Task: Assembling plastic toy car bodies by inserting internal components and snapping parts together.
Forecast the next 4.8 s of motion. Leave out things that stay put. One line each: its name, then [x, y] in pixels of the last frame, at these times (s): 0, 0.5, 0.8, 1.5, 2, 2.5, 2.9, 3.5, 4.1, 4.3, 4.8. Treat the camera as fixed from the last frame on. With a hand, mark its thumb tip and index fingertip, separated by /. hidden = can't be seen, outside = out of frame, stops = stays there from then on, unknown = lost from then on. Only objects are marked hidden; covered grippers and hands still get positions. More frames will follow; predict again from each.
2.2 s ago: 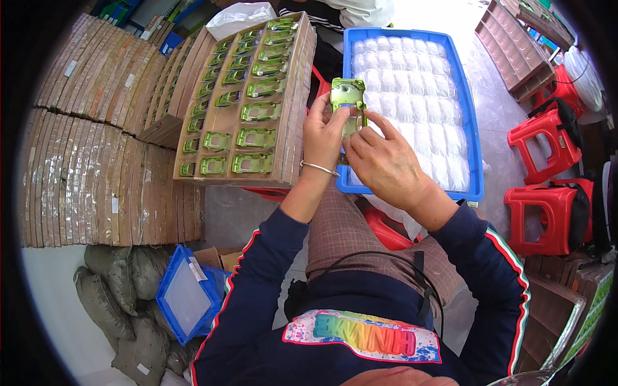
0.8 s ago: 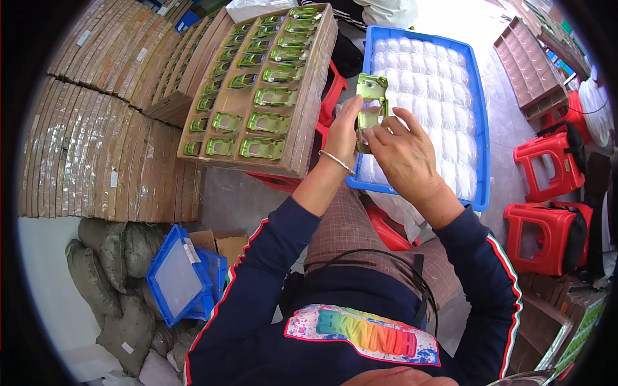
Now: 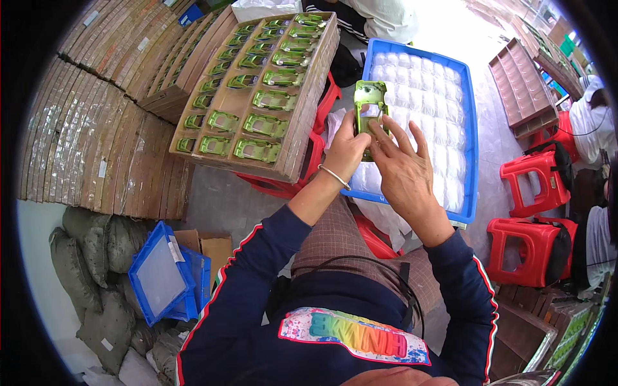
green toy car body: [371, 114] [398, 133] [404, 139] [405, 141] [405, 144] [407, 146] [406, 147] [404, 144] [363, 139] [280, 116] [235, 92]
left hand: [367, 136]/[368, 108] [383, 146]/[378, 106] [387, 148]/[384, 124] [385, 154]/[386, 130] [384, 158]/[387, 134] [384, 157]/[386, 132] [386, 158]/[386, 134] [387, 149]/[389, 136] [362, 141]/[358, 134] [290, 115]/[284, 110] [231, 92]/[236, 85]
right hand: [388, 160]/[376, 140] [393, 149]/[399, 133] [394, 147]/[394, 143] [397, 151]/[397, 144] [392, 159]/[395, 148] [395, 160]/[398, 151] [396, 161]/[398, 156] [398, 152]/[400, 151] [370, 155]/[373, 141] [368, 164]/[375, 138] [414, 180]/[416, 167]

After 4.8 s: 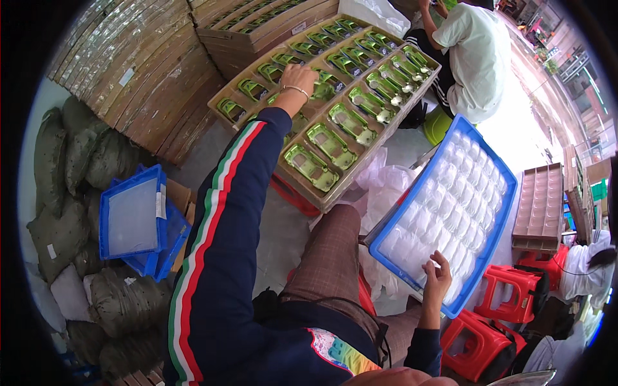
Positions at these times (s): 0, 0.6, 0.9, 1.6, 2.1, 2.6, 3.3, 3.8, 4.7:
green toy car body: [331, 81] [331, 86] [332, 75] [385, 172] [379, 223] [407, 227] [416, 242] [417, 244] [419, 247]
clear plastic window insert: hidden hidden hidden hidden hidden [435, 265] [420, 258] stops
left hand: [307, 81]/[315, 78] [313, 82]/[325, 83] [308, 79]/[309, 76] [362, 146]/[376, 144] [365, 197]/[382, 205] [401, 201]/[417, 213] [411, 217]/[427, 227] [409, 217]/[426, 229] [412, 221]/[430, 234]
right hand: [430, 264]/[436, 253] [435, 265]/[438, 258] [447, 261]/[448, 255] [428, 243]/[430, 237] [385, 231]/[391, 227] [447, 267]/[442, 263] [418, 278]/[422, 271] stops

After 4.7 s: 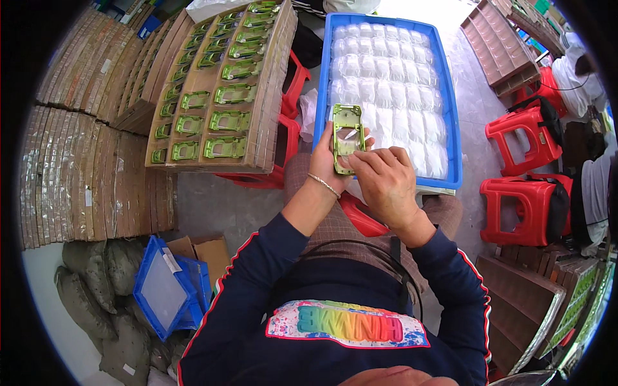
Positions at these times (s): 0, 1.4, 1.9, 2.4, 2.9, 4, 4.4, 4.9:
green toy car body: [348, 139] [349, 119] [344, 113] [348, 113] [351, 119] [368, 123] [366, 122] [310, 102]
clear plastic window insert: [348, 146] [349, 130] [343, 122] [345, 122] [349, 125] [363, 129] [364, 129] [321, 105]
left hand: [327, 123]/[356, 121] [345, 124]/[352, 117] [339, 127]/[342, 113] [343, 126]/[344, 112] [346, 128]/[346, 106] [353, 140]/[353, 115] [356, 138]/[351, 109] [314, 111]/[310, 98]
right hand: [360, 171]/[354, 160] [362, 159]/[363, 158] [358, 155]/[358, 151] [358, 153]/[359, 152] [366, 134]/[369, 117] [363, 142]/[365, 131] [364, 142]/[367, 132] [362, 150]/[367, 122]

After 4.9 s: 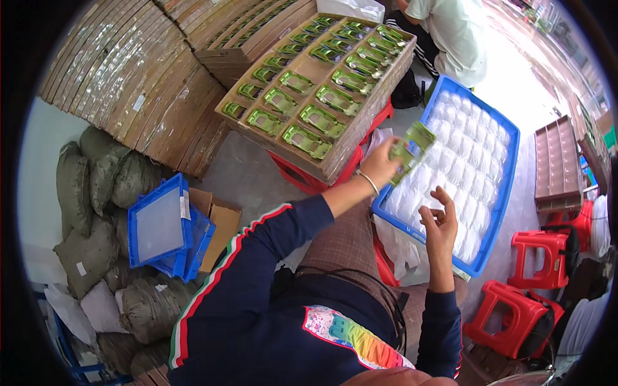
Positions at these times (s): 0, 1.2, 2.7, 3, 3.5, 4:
green toy car body: [410, 152] [316, 74] hidden [311, 66] stops
green toy car body: [325, 54] [325, 54] [420, 179] [424, 196] [424, 196] [430, 196]
clear plastic window insert: hidden hidden hidden [488, 190] [433, 203] hidden
left hand: [401, 157]/[403, 143] [304, 65]/[308, 58] [420, 164]/[426, 166] [421, 178]/[437, 181] [424, 176]/[439, 183] [436, 186]/[439, 187]
right hand: [423, 210]/[438, 189] [444, 232]/[444, 222] [497, 217]/[496, 220] [495, 194]/[495, 192] [435, 223]/[440, 213] [430, 229]/[430, 214]

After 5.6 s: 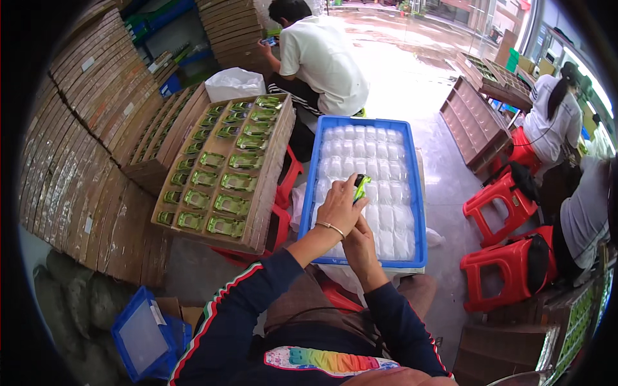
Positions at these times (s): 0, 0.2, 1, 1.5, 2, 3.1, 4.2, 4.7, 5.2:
green toy car body: [359, 189] [347, 195] [335, 223] [333, 226] [332, 227] [338, 222] [338, 215] [329, 213] [343, 218]
left hand: [365, 203]/[353, 176] [355, 203]/[341, 180] [322, 210]/[337, 208] [317, 212]/[337, 210] [317, 213]/[338, 211] [323, 215]/[342, 216] [324, 209]/[340, 210] [329, 221]/[333, 198] [330, 228]/[333, 199]
right hand: [347, 222]/[346, 205] [347, 225]/[344, 213] [348, 238]/[346, 220] [343, 251]/[336, 238] [338, 249]/[337, 243] [341, 252]/[339, 246] [342, 247]/[334, 236] [362, 241]/[354, 229] [336, 229]/[342, 223]

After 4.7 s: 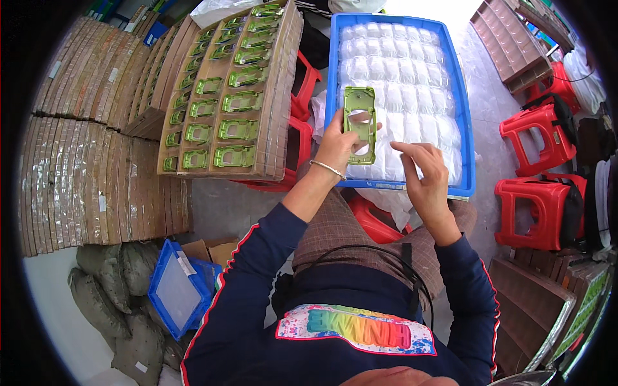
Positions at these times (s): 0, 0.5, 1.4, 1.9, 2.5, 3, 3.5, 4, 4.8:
green toy car body: [359, 125] [378, 131] [363, 117] [238, 62] [226, 67] [222, 66] [217, 66] stops
green toy car body: [221, 51] [221, 51] [221, 51] [221, 51] [221, 51] [224, 53] [207, 44] [331, 99] [356, 134]
clear plastic window insert: [359, 132] [377, 135] [358, 120] hidden hidden hidden hidden hidden hidden
left hand: [362, 136]/[363, 107] [363, 145]/[365, 108] [355, 123]/[350, 108] [238, 70]/[233, 62] [209, 69]/[214, 63] [218, 57]/[219, 56] [205, 47]/[198, 52] [318, 105]/[329, 96] [338, 120]/[364, 121]
right hand: [406, 162]/[396, 147] [371, 146]/[377, 138] [363, 135]/[367, 127] [358, 168]/[354, 144] [361, 173]/[352, 158] [357, 178]/[347, 162] [366, 156]/[363, 144] [424, 105]/[432, 93] [431, 116]/[429, 108]

